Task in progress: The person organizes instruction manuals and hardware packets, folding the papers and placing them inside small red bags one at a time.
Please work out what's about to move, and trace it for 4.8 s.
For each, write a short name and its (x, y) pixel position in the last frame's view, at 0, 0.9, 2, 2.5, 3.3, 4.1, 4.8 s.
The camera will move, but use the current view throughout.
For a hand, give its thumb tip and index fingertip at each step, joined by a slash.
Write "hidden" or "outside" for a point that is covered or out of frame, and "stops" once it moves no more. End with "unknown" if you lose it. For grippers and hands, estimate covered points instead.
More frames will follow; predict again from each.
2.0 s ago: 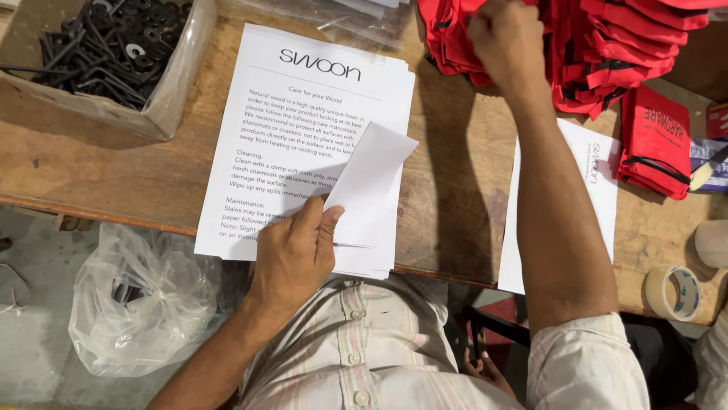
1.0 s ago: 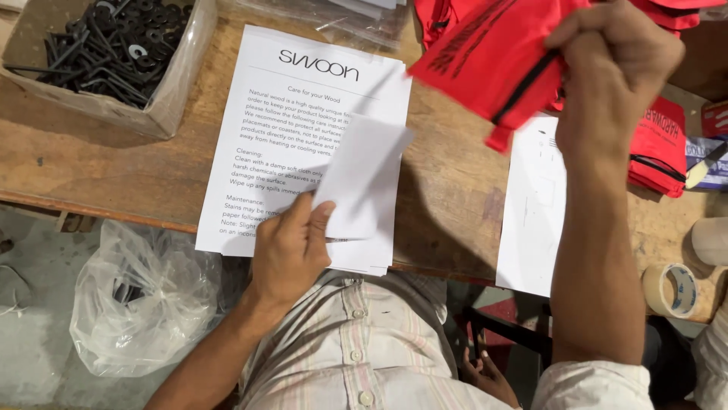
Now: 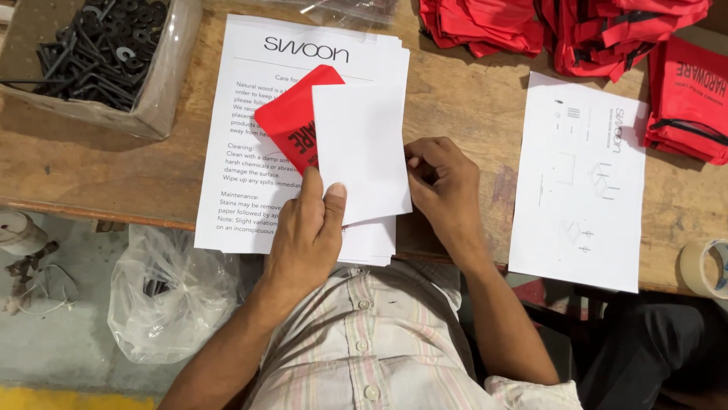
folded white paper: (362, 150) (496, 116) (421, 106) (494, 180) (410, 211) (394, 216) (393, 224)
red zippered hardware pouch: (296, 120) (326, 125) (354, 134) (339, 127) (311, 128) (316, 118) (330, 110)
left hand: (341, 185)/(328, 199) (389, 174)/(399, 143) (363, 210)/(362, 189) (374, 171)/(367, 171) (381, 154)/(369, 158) (380, 149)/(366, 155) (392, 166)/(391, 156)
right hand: (402, 168)/(401, 153) (495, 169)/(481, 150) (432, 143)/(423, 151) (493, 215)/(524, 175) (426, 226)/(445, 181) (419, 200)/(425, 165) (405, 171)/(411, 156)

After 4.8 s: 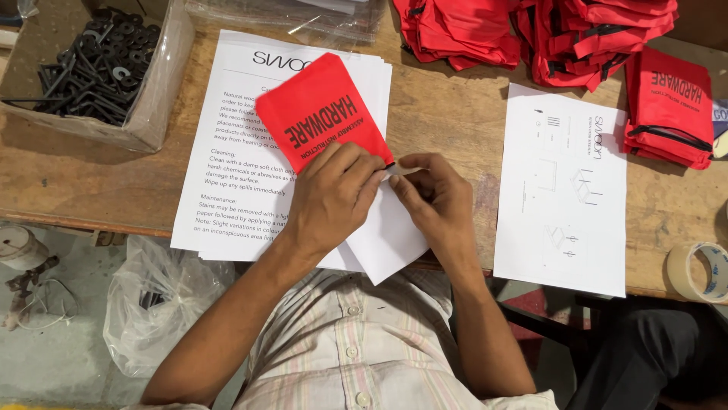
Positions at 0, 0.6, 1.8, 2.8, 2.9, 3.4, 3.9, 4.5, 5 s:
red zippered hardware pouch: (321, 123) (328, 130) (364, 148) (548, 118) (682, 112) (640, 115) stops
assembly diagram sheet: (562, 190) (562, 190) (562, 190) (562, 190) (562, 190) (562, 190) (562, 190) (550, 187) (538, 198)
left hand: (380, 174)/(378, 165) (369, 179)/(375, 167) (397, 198)/(404, 168) (393, 217)/(379, 162) (395, 220)/(379, 165) (380, 259)/(376, 198) (356, 277)/(369, 237) (347, 262)/(353, 229) (333, 319)/(362, 264)
right hand: (394, 180)/(399, 166) (397, 185)/(416, 163) (407, 198)/(415, 196) (595, 178)/(600, 167) (710, 187)/outside (698, 201)/(718, 177) (510, 282)/(508, 241) (534, 261)/(529, 256) (536, 264)/(532, 266)

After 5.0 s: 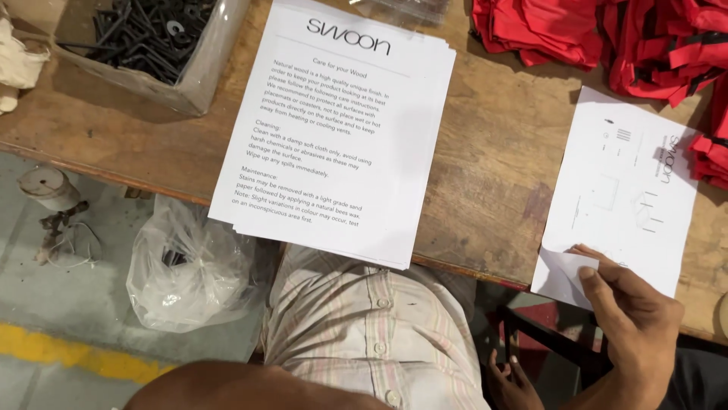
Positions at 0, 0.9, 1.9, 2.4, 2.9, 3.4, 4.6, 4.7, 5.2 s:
wood care instruction sheet: (334, 131) (327, 133) (377, 216) (391, 208) (430, 110) (453, 100) (463, 84) (485, 90) (453, 127)
assembly diagram sheet: (620, 199) (617, 191) (387, 186) (382, 185) (432, 97) (473, 98) (482, 78) (499, 85) (452, 122)
left hand: (385, 299)/(427, 245) (329, 225)/(340, 212) (271, 203)/(293, 183) (305, 165)/(306, 137) (296, 153)/(264, 93) (353, 86)/(326, 69) (315, 35)/(280, 26) (323, 43)/outside (332, 89)/(333, 63)
right hand: (592, 270)/(586, 272) (596, 264)/(598, 266) (505, 268)/(492, 258) (500, 277)/(488, 277) (554, 195)/(610, 144) (575, 123)/(630, 87) (615, 115)/(628, 97) (613, 130)/(615, 101) (583, 141)/(589, 115)

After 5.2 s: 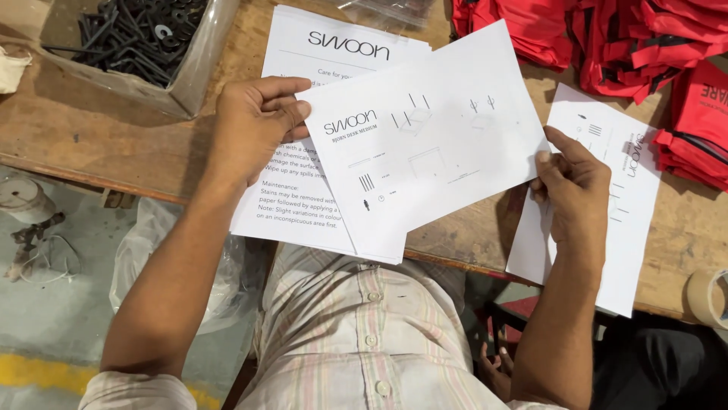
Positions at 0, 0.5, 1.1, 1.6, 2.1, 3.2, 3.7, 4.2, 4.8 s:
wood care instruction sheet: (423, 142) (406, 139) (377, 146) (379, 146) (379, 150) (385, 156) (388, 163) (390, 159) (383, 155)
assembly diagram sheet: (423, 139) (406, 139) (377, 146) (379, 146) (379, 150) (385, 156) (388, 163) (390, 159) (383, 155)
left hand: (308, 109)/(308, 84) (306, 112)/(306, 90) (308, 112)/(307, 89) (307, 108)/(307, 91) (308, 108)/(307, 93) (312, 113)/(318, 94) (325, 131)/(334, 111) stops
right hand: (539, 154)/(543, 131) (475, 168)/(470, 150) (424, 215)/(386, 187) (420, 221)/(387, 188) (445, 219)/(404, 193) (370, 125)/(384, 75) (395, 124)/(405, 96) (459, 211)/(474, 185) (377, 92)/(390, 57)

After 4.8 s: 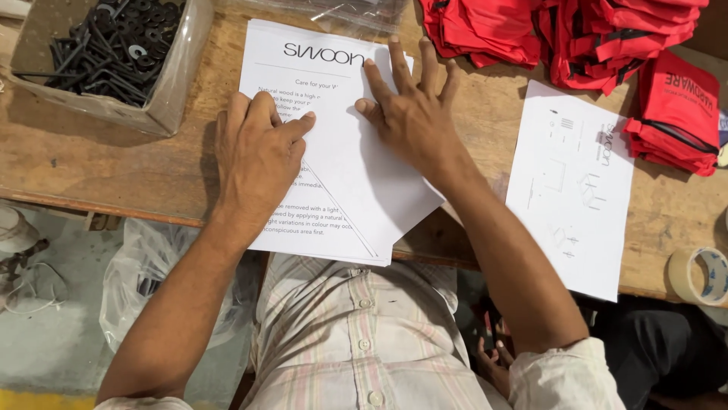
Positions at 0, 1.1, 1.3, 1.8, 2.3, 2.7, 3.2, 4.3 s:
wood care instruction sheet: (366, 162) (471, 125) (464, 89) (436, 139) (443, 182) (448, 190) (440, 220) (464, 228)
assembly diagram sheet: (366, 162) (471, 125) (464, 89) (436, 139) (443, 182) (448, 190) (440, 220) (464, 228)
left hand: (305, 145)/(314, 120) (383, 141)/(384, 113) (352, 125)/(360, 128) (361, 152)/(367, 151) (370, 180)/(386, 159) (392, 191)/(384, 182) (405, 218)/(392, 206) (418, 230)/(404, 226)
right hand: (357, 102)/(368, 67) (507, 109)/(524, 104) (498, 134)/(515, 93) (469, 164)/(464, 156) (483, 168)/(471, 171) (527, 166)/(541, 134) (444, 189)/(449, 171) (519, 191)/(509, 183)

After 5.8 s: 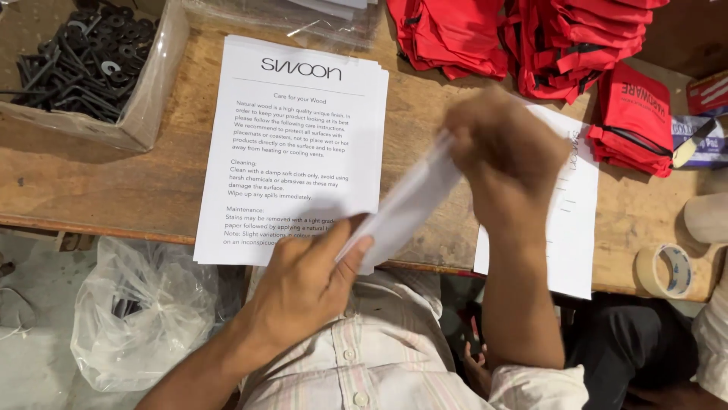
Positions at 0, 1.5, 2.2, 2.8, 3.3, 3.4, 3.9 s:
wood care instruction sheet: (404, 203) (346, 142) (320, 114) (374, 96) (382, 104) stops
assembly diagram sheet: (404, 203) (346, 142) (320, 114) (374, 96) (382, 104) stops
red zippered hardware pouch: hidden (329, 150) (356, 172) (356, 160) (348, 147) stops
left hand: (367, 249)/(359, 220) (323, 173)/(303, 140) (307, 151)/(301, 122) (352, 123)/(340, 94) (367, 143)/(354, 109) (365, 146)/(346, 113) (363, 144)/(345, 110)
right hand: (449, 130)/(453, 132) (406, 149)/(398, 161) (408, 198)/(383, 179) (423, 203)/(411, 196) (415, 182)/(410, 165) (422, 187)/(410, 164) (368, 223)/(370, 212)

